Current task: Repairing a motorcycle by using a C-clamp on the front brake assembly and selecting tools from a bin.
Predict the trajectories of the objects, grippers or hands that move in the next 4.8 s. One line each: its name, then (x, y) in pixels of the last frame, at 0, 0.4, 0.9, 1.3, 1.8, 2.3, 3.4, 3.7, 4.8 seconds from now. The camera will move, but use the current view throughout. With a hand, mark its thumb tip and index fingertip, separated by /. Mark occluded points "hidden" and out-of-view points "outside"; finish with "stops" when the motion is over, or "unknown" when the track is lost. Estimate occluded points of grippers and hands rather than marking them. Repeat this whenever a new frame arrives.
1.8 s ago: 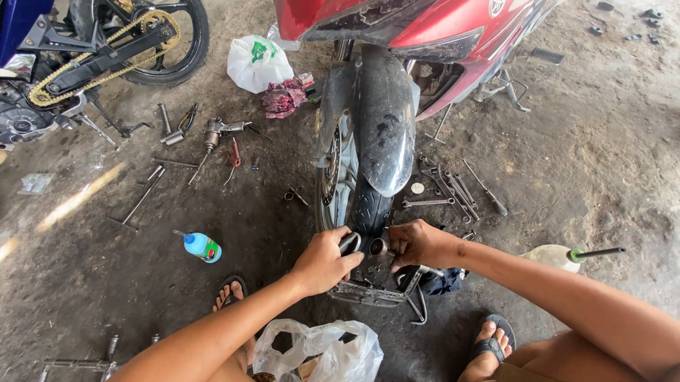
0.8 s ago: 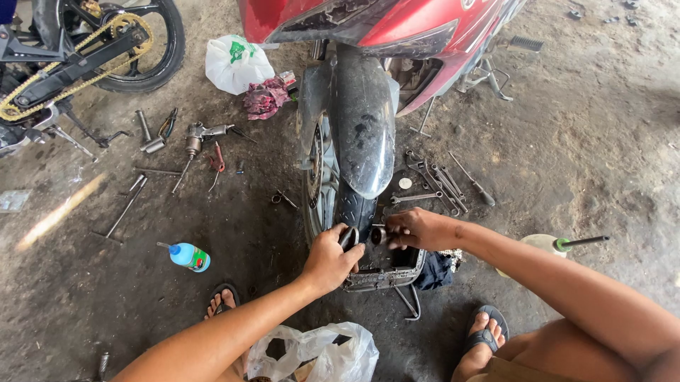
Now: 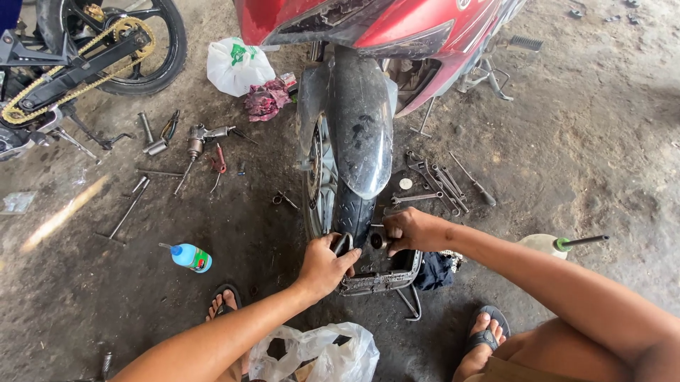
left hand: (360, 253)/(354, 256) (361, 256)/(355, 261) (361, 255)/(357, 265) (364, 254)/(358, 265) (362, 255)/(355, 263) (357, 254)/(349, 261) (355, 252)/(348, 257) (355, 253)/(348, 258) (347, 246)/(337, 236)
right hand: (389, 252)/(392, 240) (384, 251)/(388, 237) (379, 248)/(385, 230) (380, 249)/(383, 238) (379, 256)/(385, 243) (380, 256)/(385, 246) (381, 255)/(385, 242) (380, 253)/(384, 242) (374, 246)/(381, 238)

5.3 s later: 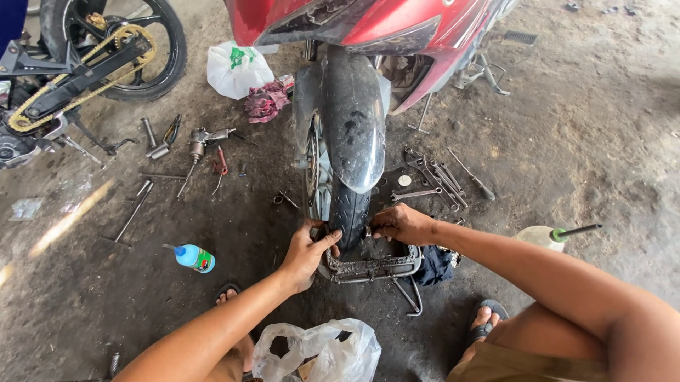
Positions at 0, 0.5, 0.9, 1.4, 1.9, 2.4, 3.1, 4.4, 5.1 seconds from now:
metal C-clamp: (373, 271) (371, 272) (371, 269) (371, 269) (368, 272) (369, 266) (363, 266) (308, 259) (295, 258)
motorcycle front wheel with black fender: (348, 158) (348, 158) (348, 158) (348, 158) (348, 158) (348, 158) (349, 158) (315, 153) (306, 153)
left hand: (342, 229)/(332, 226) (343, 233)/(331, 220) (343, 232)/(331, 223) (340, 232)/(332, 223) (338, 234)/(332, 223) (338, 231)/(331, 219) (319, 221)/(323, 224) (271, 193)/(277, 198) (258, 181)/(258, 210)
right hand: (374, 235)/(378, 236) (361, 250)/(369, 234) (364, 242)/(373, 234) (369, 247)/(374, 236) (376, 245)/(379, 235) (375, 238)/(376, 227) (369, 231)/(376, 230) (325, 223)/(324, 225) (307, 229)/(313, 219)

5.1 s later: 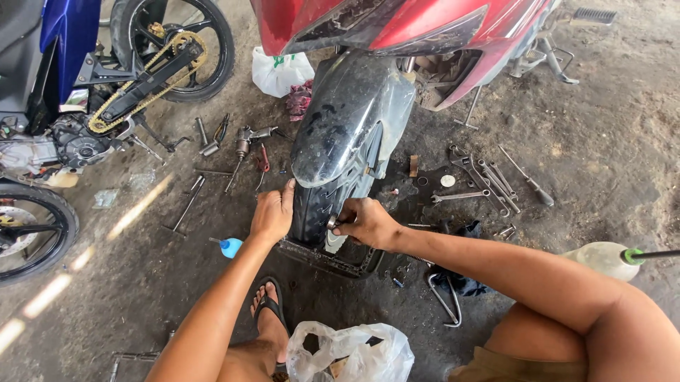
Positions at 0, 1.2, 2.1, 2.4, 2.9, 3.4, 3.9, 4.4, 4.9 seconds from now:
metal C-clamp: (324, 261) (313, 252) (311, 257) (305, 254) (308, 261) (319, 262) (329, 265) stops
left hand: (290, 183)/(290, 211) (284, 182)/(285, 202) (280, 178)/(283, 202) (278, 178)/(279, 201) (284, 189)/(283, 209) (287, 200)/(288, 218) (289, 211)/(290, 224) (292, 219)/(296, 227) (298, 222)/(303, 229)
right hand: (336, 233)/(343, 222) (331, 225)/(335, 217) (334, 231)/(339, 224) (338, 234)/(337, 223) (413, 285)/(399, 262) (416, 283)/(407, 263) (419, 271)/(407, 270) (423, 267)/(421, 251) (355, 265)/(357, 238)

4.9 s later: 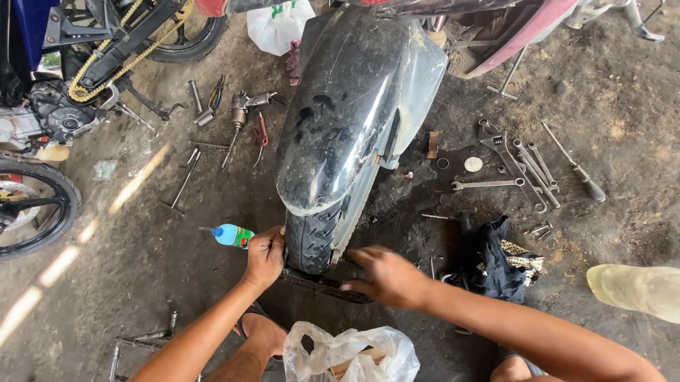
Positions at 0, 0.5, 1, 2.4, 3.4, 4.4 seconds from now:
metal C-clamp: (324, 286) (324, 288) (324, 285) (345, 289) stops
left hand: (283, 231)/(290, 239) (289, 232)/(289, 255) (284, 236)/(294, 247) (283, 244)/(291, 254) stops
right hand: (350, 290)/(354, 253) (330, 278)/(347, 269) (333, 277)/(348, 268) (442, 292)/(430, 302) (445, 299)/(435, 289) (433, 273)/(425, 301)

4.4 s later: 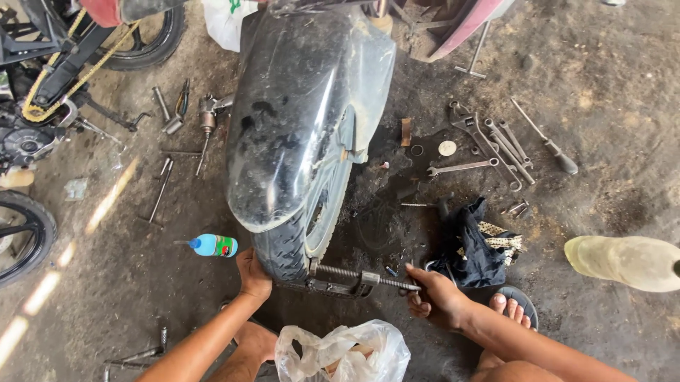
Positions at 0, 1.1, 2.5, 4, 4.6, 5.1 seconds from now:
metal C-clamp: (330, 288) (321, 288) (323, 283) (316, 274) (303, 274) (322, 284)
left hand: (263, 247)/(269, 262) (261, 246)/(265, 244) (296, 270)/(275, 238) (308, 275)/(285, 247) (303, 275)/(273, 240) (298, 275)/(274, 236)
right hand: (413, 264)/(408, 294) (385, 337)/(380, 291) (397, 272)/(389, 291) (321, 287)/(322, 254) (302, 281)/(311, 261) (394, 292)/(381, 272)

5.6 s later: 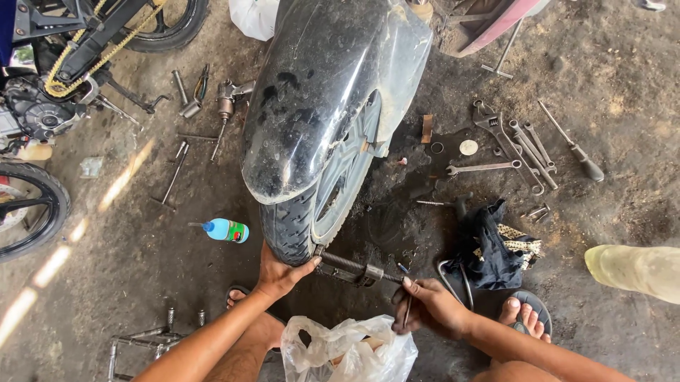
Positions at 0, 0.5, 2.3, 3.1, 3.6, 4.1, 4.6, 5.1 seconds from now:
right hand: (408, 281)/(399, 295) (416, 286)/(411, 280) (421, 288)/(417, 274) (416, 272)/(413, 293) (418, 263)/(411, 275) (406, 281)/(406, 303) (413, 262)/(406, 273) (410, 275)/(407, 285)

